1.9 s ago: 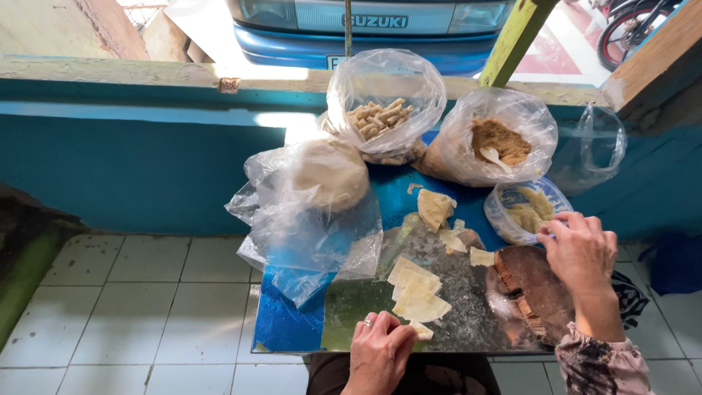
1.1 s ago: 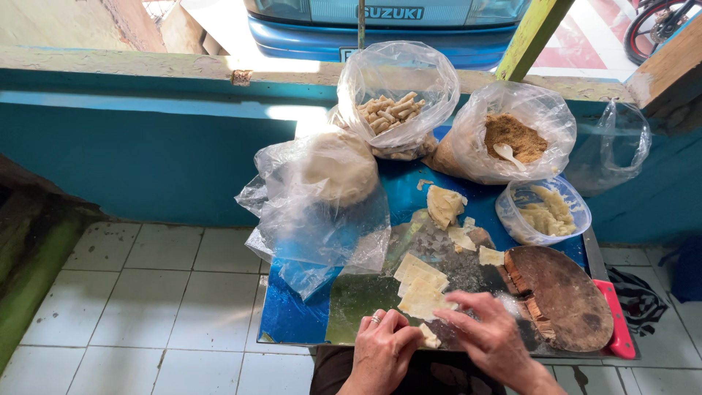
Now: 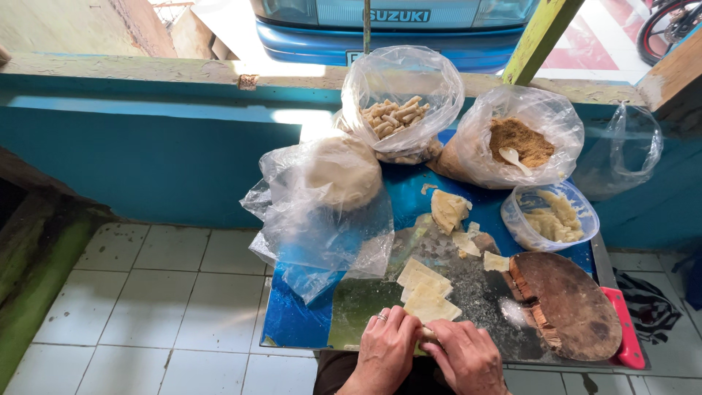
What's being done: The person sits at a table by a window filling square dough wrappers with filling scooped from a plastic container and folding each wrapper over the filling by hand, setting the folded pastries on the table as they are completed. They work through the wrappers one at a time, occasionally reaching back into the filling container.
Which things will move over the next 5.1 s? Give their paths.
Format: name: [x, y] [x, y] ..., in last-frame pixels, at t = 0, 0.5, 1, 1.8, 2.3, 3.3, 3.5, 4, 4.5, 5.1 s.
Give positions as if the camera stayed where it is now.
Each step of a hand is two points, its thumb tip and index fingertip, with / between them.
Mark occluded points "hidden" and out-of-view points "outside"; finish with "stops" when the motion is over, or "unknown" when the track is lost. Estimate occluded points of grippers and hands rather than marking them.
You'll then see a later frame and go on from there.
white plastic spoon: [513, 159] [513, 159] [513, 159] [501, 155] [502, 190] [443, 297] [504, 203] [506, 151] stops
left hand: [419, 332]/[416, 329] [419, 318]/[416, 311] [419, 318]/[407, 313] [414, 315]/[407, 313] [403, 300]/[401, 294] [401, 316]/[400, 304] [406, 316]/[398, 310] [412, 316]/[408, 311] [416, 320]/[415, 313] [413, 320]/[416, 314]
right hand: [428, 345]/[432, 325] [461, 268]/[456, 267] [500, 119]/[517, 125] [493, 142]/[495, 148] [520, 188]/[514, 186] [474, 306]/[459, 290] [529, 213]/[536, 213] [456, 299]/[461, 291] [449, 313]/[457, 306] [434, 332]/[436, 310]

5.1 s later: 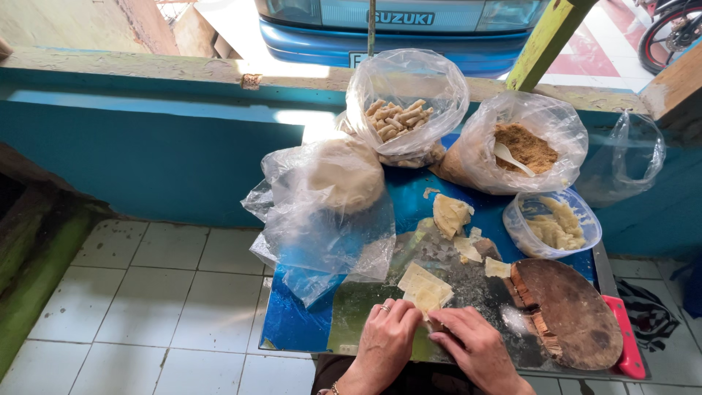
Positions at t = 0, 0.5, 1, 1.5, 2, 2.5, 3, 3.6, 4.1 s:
square dough wrapper: [428, 319] [423, 306] [424, 306] [425, 305] [426, 301] [423, 294] [422, 285] [435, 276] [464, 238]
square dough wrapper: hidden hidden hidden hidden hidden hidden [428, 303] [422, 288] [425, 300]
left hand: [413, 324]/[415, 318] [415, 313]/[417, 313] [417, 306]/[416, 306] [416, 300]/[415, 301] [413, 298]/[414, 298] [414, 296]/[414, 288] [419, 282]/[413, 285] [424, 294]/[411, 275] [430, 312]/[416, 304]
right hand: [433, 337]/[435, 314] [428, 311]/[432, 301] [430, 307]/[433, 303] [434, 313]/[435, 305] [434, 306]/[435, 295] [437, 306]/[430, 289] [430, 291]/[427, 274] [443, 282]/[442, 270] [464, 250]/[461, 236]

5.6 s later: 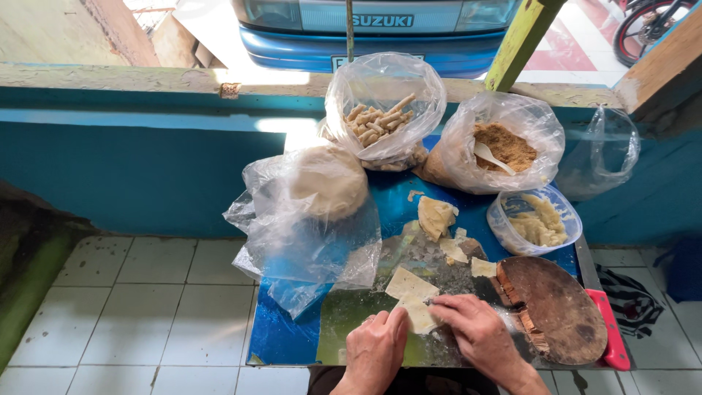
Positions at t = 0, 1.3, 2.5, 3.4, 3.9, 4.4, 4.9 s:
right hand: [448, 321]/[435, 304] [491, 292]/[489, 277] [526, 249]/[535, 230] [452, 280]/[423, 266] [480, 318]/[451, 304] [489, 165]/[498, 160] [511, 143]/[512, 147]

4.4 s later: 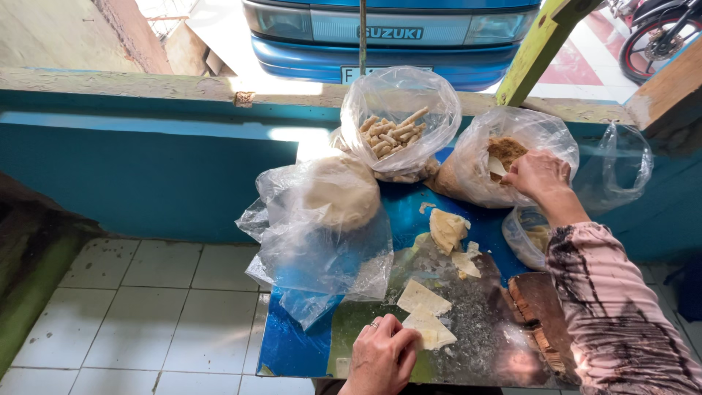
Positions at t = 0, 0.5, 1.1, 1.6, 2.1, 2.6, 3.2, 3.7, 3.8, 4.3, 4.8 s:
white plastic spoon: [498, 167] [514, 173] [465, 283] [439, 320] [437, 322] [439, 323] [466, 291] [506, 165] [498, 177] stops
left hand: [413, 346]/[414, 342] [410, 339]/[412, 332] [399, 329]/[403, 324] [411, 344]/[423, 328] [413, 348]/[421, 329] [410, 350]/[415, 327] [406, 343]/[409, 328] [399, 334]/[395, 326] [401, 329]/[396, 328] [401, 330]/[398, 327] [410, 350]/[413, 337]
right hand: [499, 178]/[508, 173] [522, 157]/[523, 160] [493, 275]/[484, 277] [462, 322]/[458, 310] [464, 325]/[459, 312] [464, 324]/[461, 313] [496, 286]/[488, 281] [511, 155]/[522, 151] [507, 165]/[516, 145] [441, 336]/[446, 329] [432, 350]/[432, 330]

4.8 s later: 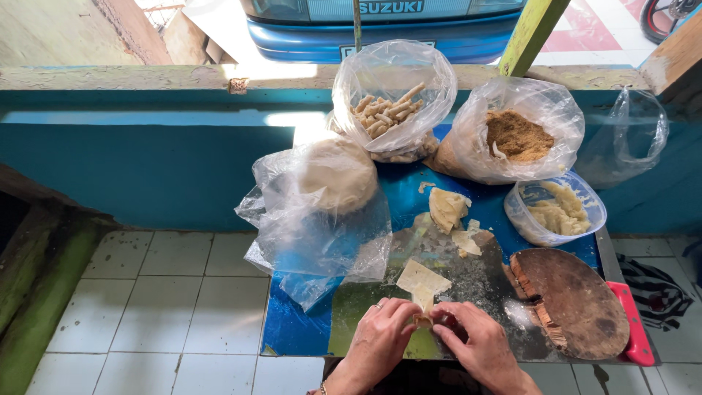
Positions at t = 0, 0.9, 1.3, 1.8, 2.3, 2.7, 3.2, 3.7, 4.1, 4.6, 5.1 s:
square dough wrapper: [423, 317] [421, 308] [424, 306] [431, 316] [428, 311] [427, 314] [429, 306] [425, 296] [402, 85] hidden hidden
left hand: [413, 329]/[416, 315] [416, 307]/[411, 300] [418, 321]/[414, 318] [423, 324]/[420, 326] [423, 325]/[424, 324] [427, 330]/[425, 311] [420, 315]/[422, 309] [429, 307]/[419, 307] [433, 317]/[434, 292] [434, 318]/[432, 297] [432, 316]/[430, 298]
right hand: [436, 328]/[436, 308] [432, 311]/[428, 301] [429, 318]/[430, 311] [438, 336]/[435, 321] [435, 318]/[441, 314] [436, 319]/[439, 310] [438, 312]/[437, 300] [435, 314]/[428, 296] [434, 83]/[433, 45] [512, 160]/[510, 160] [498, 152]/[497, 144]

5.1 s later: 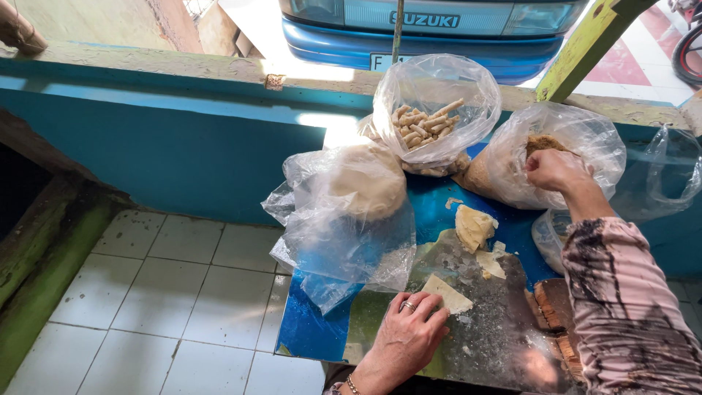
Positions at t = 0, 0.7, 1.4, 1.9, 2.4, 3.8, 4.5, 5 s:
white plastic spoon: hidden [531, 155] [534, 166] [531, 177] [525, 176] [444, 281] [448, 299] [446, 301]
left hand: [444, 334]/[443, 315] [433, 317]/[430, 310] [478, 261]/[482, 250] [480, 248]/[483, 245] [448, 273]/[454, 268] [425, 318]/[427, 311] [422, 318]/[423, 310] [415, 314]/[421, 306]
right hand: [524, 176]/[523, 167] [527, 154]/[527, 149] [536, 163]/[531, 157] [536, 171]/[533, 165] [527, 172]/[521, 168] [466, 290]/[460, 272] [483, 314]/[464, 288] [484, 314]/[463, 287]

